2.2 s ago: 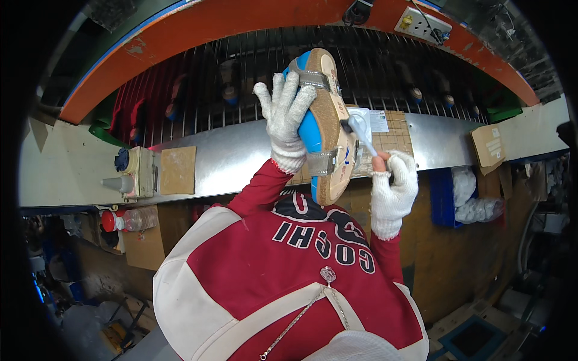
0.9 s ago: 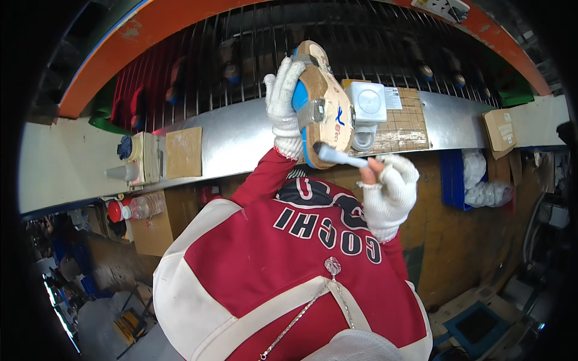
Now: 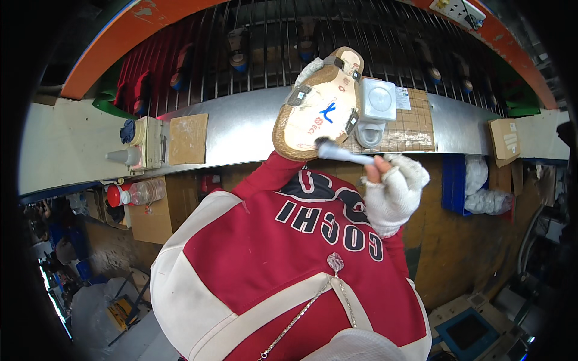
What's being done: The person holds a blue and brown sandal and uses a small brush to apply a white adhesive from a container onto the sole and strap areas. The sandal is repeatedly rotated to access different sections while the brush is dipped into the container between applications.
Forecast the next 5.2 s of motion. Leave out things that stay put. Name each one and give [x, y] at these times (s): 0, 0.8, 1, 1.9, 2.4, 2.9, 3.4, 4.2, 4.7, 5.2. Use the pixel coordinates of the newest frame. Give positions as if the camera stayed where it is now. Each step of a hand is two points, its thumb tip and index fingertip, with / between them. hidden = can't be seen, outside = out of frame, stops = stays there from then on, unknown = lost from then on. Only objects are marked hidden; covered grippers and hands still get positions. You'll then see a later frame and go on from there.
cork sandal with grey straps on blue last: [321, 106] [311, 90] [282, 105] [305, 114] [341, 119] [334, 122] [334, 124] [333, 111] [336, 100] [328, 94]
small white glue brush: [347, 155] [385, 151] [380, 148] [381, 140] [371, 104] [367, 100] [367, 96] [359, 123] [366, 133] [366, 144]
left hand: [328, 98]/[318, 67] [301, 106]/[304, 65] [228, 88]/[272, 64] [267, 92]/[294, 86] [323, 102]/[343, 98] [316, 91]/[342, 93] [312, 79]/[340, 90] [313, 66]/[335, 72] [313, 55]/[340, 68] [307, 53]/[329, 64]
right hand: [363, 168]/[376, 159] [391, 168]/[393, 171] [386, 161]/[389, 163] [389, 150]/[390, 150] [385, 125]/[394, 116] [383, 116]/[392, 105] [384, 116]/[391, 109] [376, 137]/[385, 127] [383, 133]/[394, 126] [381, 155]/[387, 149]

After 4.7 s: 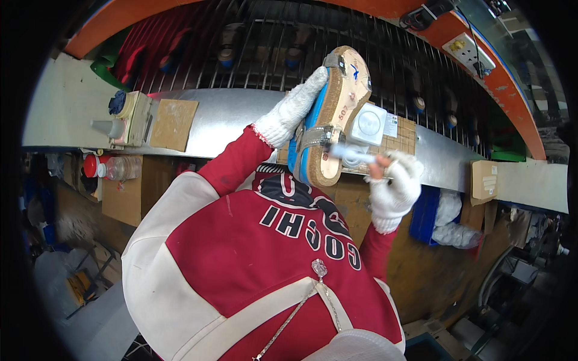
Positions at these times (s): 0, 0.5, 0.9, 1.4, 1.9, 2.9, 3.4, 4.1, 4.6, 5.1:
cork sandal with grey straps on blue last: [330, 117] [323, 110] [323, 108] [319, 116] [316, 124] [300, 111] [302, 115] [310, 120] [299, 107] [319, 85]
small white glue brush: [352, 155] [349, 166] [344, 157] [327, 177] [312, 174] [299, 188] [304, 168] [323, 147] [364, 121] [377, 102]
left hand: [319, 69]/[340, 87] [314, 66]/[330, 80] [313, 65]/[328, 78] [306, 67]/[333, 82] [302, 74]/[334, 90] [273, 64]/[320, 75] [276, 68]/[320, 77] [289, 79]/[326, 93] [280, 71]/[310, 86] [282, 60]/[305, 69]
right hand: [369, 159]/[381, 154] [362, 179]/[369, 174] [358, 173]/[369, 168] [344, 184]/[354, 177] [329, 181]/[341, 172] [319, 195]/[330, 192] [321, 182]/[333, 179] [338, 168]/[348, 165] [360, 133]/[350, 137] [334, 108]/[351, 110]

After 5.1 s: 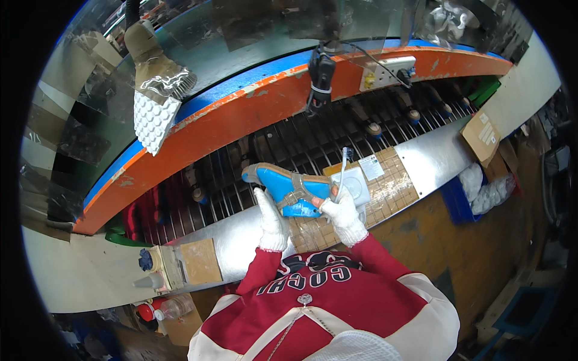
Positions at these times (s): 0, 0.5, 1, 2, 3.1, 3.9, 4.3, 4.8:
cork sandal with grey straps on blue last: [291, 188] [319, 143] hidden hidden hidden hidden hidden hidden
cork sandal with black straps on blue last: hidden hidden hidden [335, 173] [227, 244] [313, 229] [319, 236] [319, 237]
small white glue brush: [343, 170] hidden hidden [382, 154] [363, 218] [364, 211] [344, 205] [350, 200]
left hand: [250, 188]/[274, 176] [243, 190]/[258, 185] [236, 199]/[247, 196] [306, 196]/[323, 190] [209, 272]/[201, 225] [315, 224]/[299, 214] [324, 237]/[311, 231] [317, 235]/[312, 235]
right hand: [312, 201]/[327, 191] [326, 135]/[334, 130] [337, 134]/[348, 125] [370, 182]/[371, 166] [371, 225]/[374, 224] [384, 221]/[387, 216] [359, 222]/[363, 213] [369, 211]/[375, 202]

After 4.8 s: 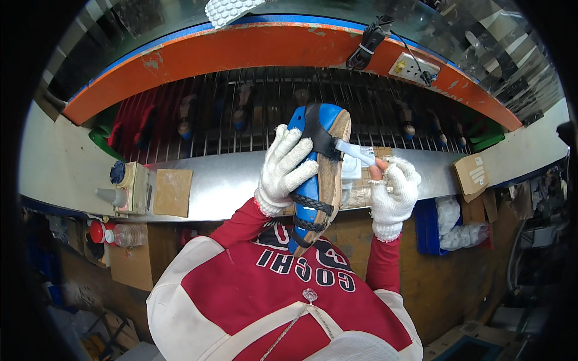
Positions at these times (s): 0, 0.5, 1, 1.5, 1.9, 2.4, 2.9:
cork sandal with black straps on blue last: [318, 176] [315, 174] [317, 172] [320, 168] [317, 163] [307, 161] [301, 154]
small white glue brush: [356, 153] [353, 164] [351, 174] [355, 163] [346, 172] [340, 188] [343, 185]
left hand: [313, 177]/[315, 167] [311, 176]/[313, 163] [309, 170]/[315, 160] [311, 169]/[318, 161] [308, 163]/[314, 153] [304, 159]/[306, 147] [309, 158]/[296, 141]
right hand: [369, 169]/[379, 160] [370, 173]/[379, 165] [363, 191]/[369, 184] [371, 178]/[380, 170] [362, 186]/[369, 177] [354, 200]/[360, 192] [351, 202]/[349, 202]

